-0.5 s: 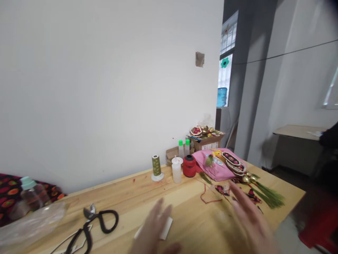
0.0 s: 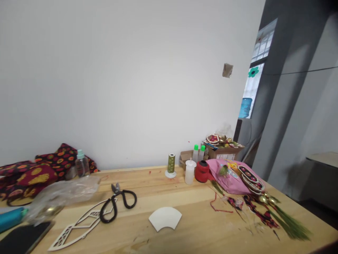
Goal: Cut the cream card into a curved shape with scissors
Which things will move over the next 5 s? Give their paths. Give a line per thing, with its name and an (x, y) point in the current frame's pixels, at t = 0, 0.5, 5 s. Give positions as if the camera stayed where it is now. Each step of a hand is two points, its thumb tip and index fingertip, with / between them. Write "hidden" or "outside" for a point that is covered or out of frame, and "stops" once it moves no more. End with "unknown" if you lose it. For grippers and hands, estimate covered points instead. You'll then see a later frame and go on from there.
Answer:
black fabric with red and orange dots: (59, 161) (59, 161) (35, 160)

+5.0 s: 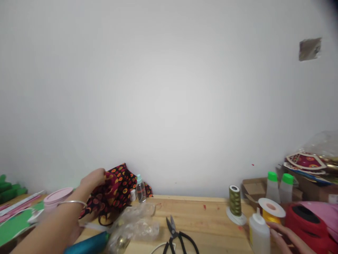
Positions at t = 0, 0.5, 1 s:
black fabric with red and orange dots: (114, 189) (115, 192) (105, 186)
left hand: (110, 175)/(107, 176) (109, 164)/(108, 165) (89, 145)/(92, 144)

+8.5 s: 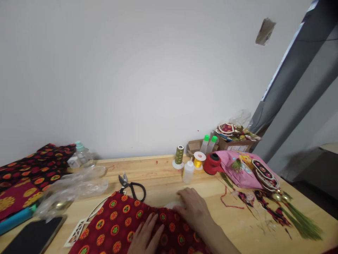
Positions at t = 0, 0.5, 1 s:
cream fan-shaped card: (173, 206) (195, 201) (195, 243)
right hand: (180, 206)/(180, 197) (196, 201)/(197, 203) (197, 244)/(200, 243)

